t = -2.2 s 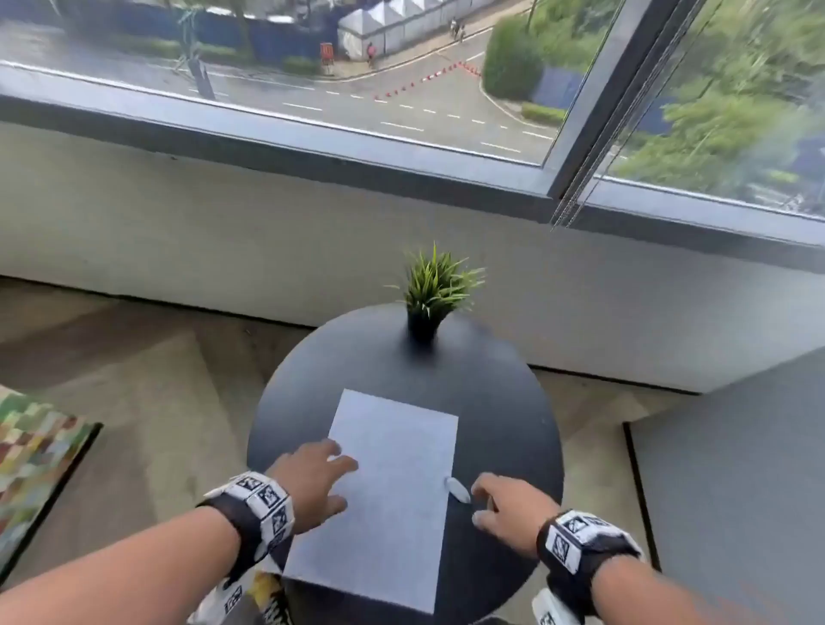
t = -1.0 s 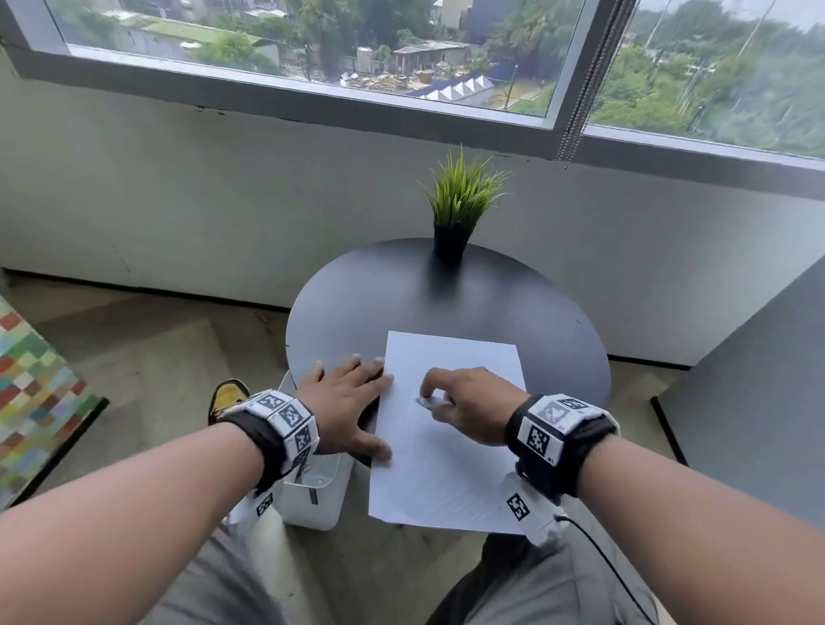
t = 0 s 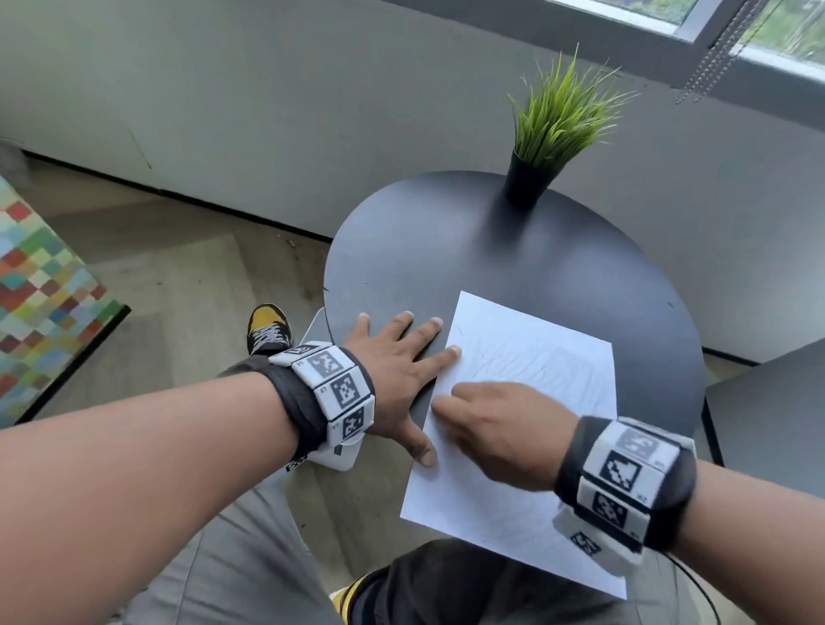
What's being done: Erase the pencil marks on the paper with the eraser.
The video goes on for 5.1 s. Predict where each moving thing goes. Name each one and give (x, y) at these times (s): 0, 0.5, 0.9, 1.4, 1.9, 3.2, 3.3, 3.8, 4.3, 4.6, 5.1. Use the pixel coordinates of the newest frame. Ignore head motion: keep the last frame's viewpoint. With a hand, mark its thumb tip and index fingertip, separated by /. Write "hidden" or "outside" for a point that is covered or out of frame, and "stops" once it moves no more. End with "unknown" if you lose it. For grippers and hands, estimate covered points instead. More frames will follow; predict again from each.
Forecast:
left hand: (437, 464)/(455, 344) (437, 465)/(457, 346) (438, 467)/(457, 346) (436, 466)/(466, 350) (435, 465)/(468, 349) (439, 464)/(479, 354) (438, 463)/(481, 353) (437, 465)/(479, 356) (454, 469)/(477, 352) stops
right hand: (460, 434)/(449, 422) (484, 385)/(477, 372) (463, 452)/(447, 440) (472, 430)/(455, 423) (502, 378)/(496, 374) (494, 412)/(491, 405) (511, 389)/(508, 386) (499, 404)/(511, 409) (492, 438)/(485, 429) (494, 453)/(477, 440) (485, 435)/(474, 424)

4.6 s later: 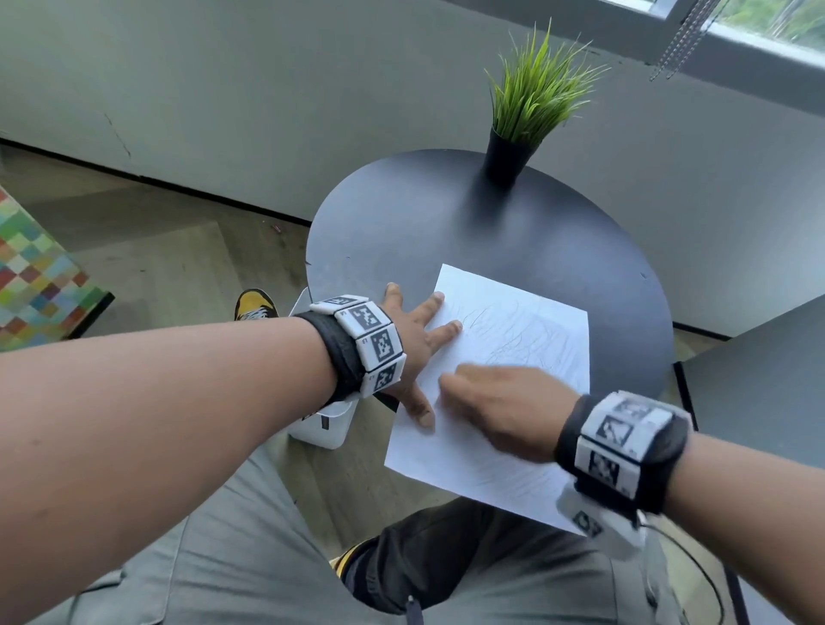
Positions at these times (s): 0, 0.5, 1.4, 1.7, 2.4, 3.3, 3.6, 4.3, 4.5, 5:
small white eraser: hidden hidden hidden hidden (529, 331) (502, 342) (506, 345) (500, 361) (509, 355) (465, 398)
left hand: (433, 430)/(457, 320) (434, 430)/(458, 320) (435, 430)/(473, 327) (435, 430)/(473, 327) (435, 434)/(474, 325) (449, 434)/(474, 324) (450, 435)/(478, 325) (448, 435)/(487, 330) (448, 434)/(489, 329) (447, 437)/(492, 335)
right hand: (471, 412)/(455, 401) (463, 395)/(452, 386) (473, 391)/(467, 380) (480, 377)/(481, 369) (534, 328)/(549, 331) (498, 342)/(505, 341) (501, 340)/(509, 342) (499, 364)/(502, 360) (503, 356)/(506, 355) (475, 405)/(476, 397)

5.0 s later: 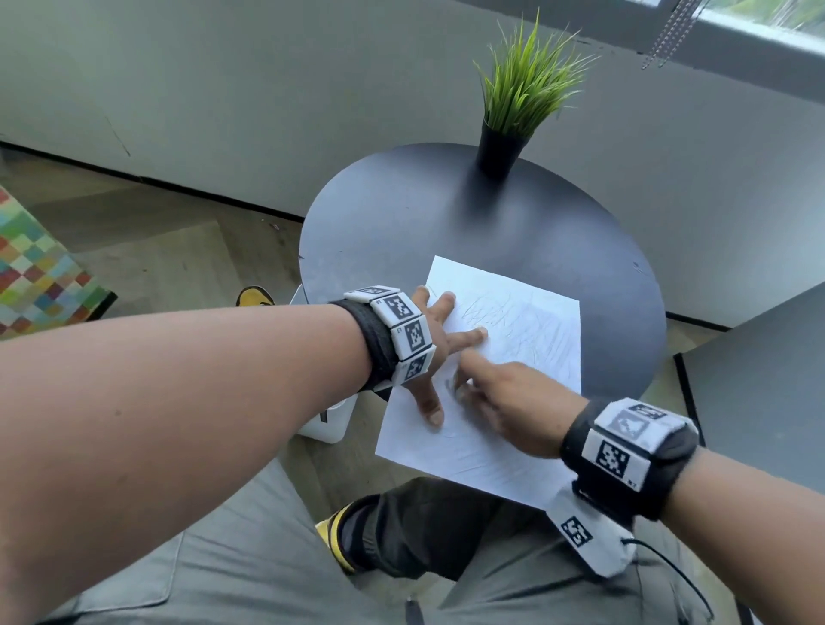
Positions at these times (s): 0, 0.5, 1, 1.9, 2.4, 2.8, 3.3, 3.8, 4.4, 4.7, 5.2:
small white eraser: (455, 387) (510, 346) (460, 403) (490, 379) (475, 378) (479, 395) (502, 375) (510, 369) (522, 353) (510, 356) (511, 356)
left hand: (437, 425)/(482, 325) (439, 425)/(488, 328) (441, 426)/(489, 326) (462, 433)/(492, 324) (461, 432)/(491, 323) (462, 432)/(493, 323) (465, 434)/(498, 324) stops
right hand: (464, 393)/(466, 386) (507, 346)/(516, 344) (473, 409)/(472, 402) (500, 379)/(504, 373) (483, 385)/(491, 380) (489, 397)/(491, 392) (503, 375)/(511, 369) (507, 368)/(516, 368) (522, 353)/(539, 357) (508, 358)/(522, 358) (485, 413)/(475, 396)

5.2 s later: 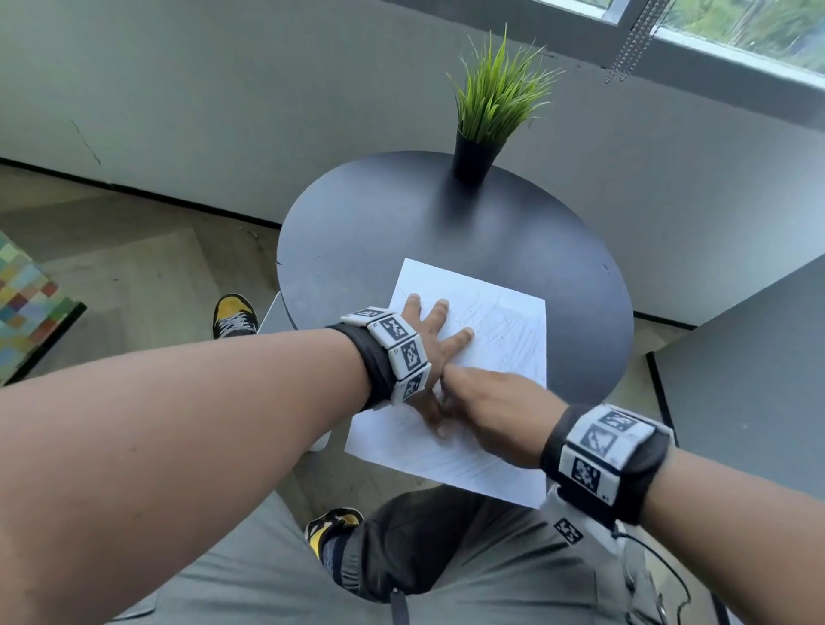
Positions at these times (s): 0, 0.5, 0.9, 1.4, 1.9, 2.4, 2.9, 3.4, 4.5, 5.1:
small white eraser: (488, 355) (489, 355) (498, 354) (508, 354) (492, 372) (498, 367) (504, 363) (464, 402) (509, 370) (508, 370)
left hand: (447, 435)/(469, 322) (450, 437)/(475, 326) (450, 437)/(476, 327) (452, 437)/(479, 329) (457, 443)/(477, 332) (453, 439)/(479, 331) (453, 441)/(484, 332) (452, 440)/(483, 332) (466, 444)/(478, 333) (465, 441)/(481, 331)
right hand: (463, 412)/(453, 396) (487, 355)/(501, 358) (474, 404)/(471, 396) (505, 359)/(519, 360) (494, 373)/(511, 375) (487, 397)/(482, 389) (505, 363)/(517, 367) (476, 408)/(481, 407) (512, 379)/(528, 379) (515, 377)/(529, 377)

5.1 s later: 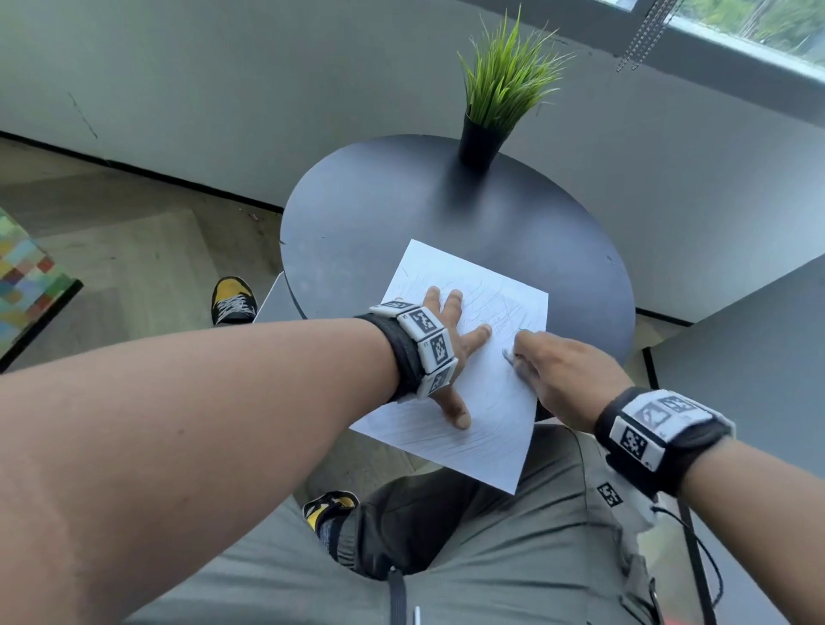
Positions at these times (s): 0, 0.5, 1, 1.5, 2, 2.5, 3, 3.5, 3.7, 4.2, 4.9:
white paper sheet with pencil marks: (452, 363) (452, 363) (452, 363) (452, 363) (452, 363) (441, 348) stops
small white eraser: (511, 357) (509, 364) (507, 371) (500, 379) (525, 349) (518, 350) (512, 352) (506, 355) (477, 383) (479, 389) (481, 399)
right hand: (517, 364)/(531, 364) (493, 419)/(490, 413) (516, 379)/(529, 380) (506, 389)/(518, 388) (527, 346)/(539, 358) (514, 354)/(525, 348) (484, 407)/(487, 402) (508, 360)/(514, 359) (484, 395)/(488, 389) (483, 399)/(489, 397) (492, 408)/(499, 403)

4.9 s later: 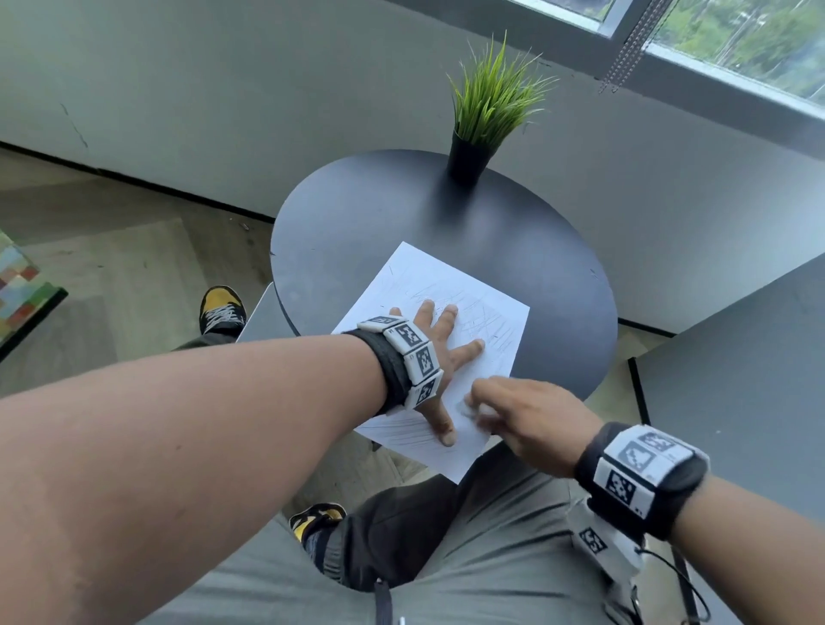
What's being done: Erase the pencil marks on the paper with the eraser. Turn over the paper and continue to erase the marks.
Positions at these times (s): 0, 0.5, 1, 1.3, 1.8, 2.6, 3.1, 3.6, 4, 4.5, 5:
white paper sheet with pencil marks: (425, 357) (425, 357) (425, 357) (423, 357) (423, 354) (422, 357) (422, 357) (397, 338) (432, 313) (435, 306) (445, 314)
small white eraser: (468, 408) (484, 393) (500, 378) hidden hidden hidden (486, 373) (533, 349) (541, 348) (538, 308) (415, 340)
left hand: (451, 442)/(480, 334) (451, 442)/(484, 340) (451, 442)/(486, 340) (449, 437)/(479, 339) (446, 439)/(482, 339) (448, 440)/(481, 338) (452, 437)/(479, 336) (360, 324)/(377, 291) (388, 318)/(386, 285) (418, 386)/(388, 300) (427, 405)/(399, 303)
right hand: (478, 418)/(485, 413) (486, 410)/(491, 409) (501, 381)/(508, 382) (484, 401)/(490, 398) (483, 393)/(493, 394) (486, 383)/(502, 387) (486, 380)/(502, 383) (531, 350)/(540, 350) (538, 347)/(542, 346) (533, 306)/(541, 310) (417, 340)/(425, 336)

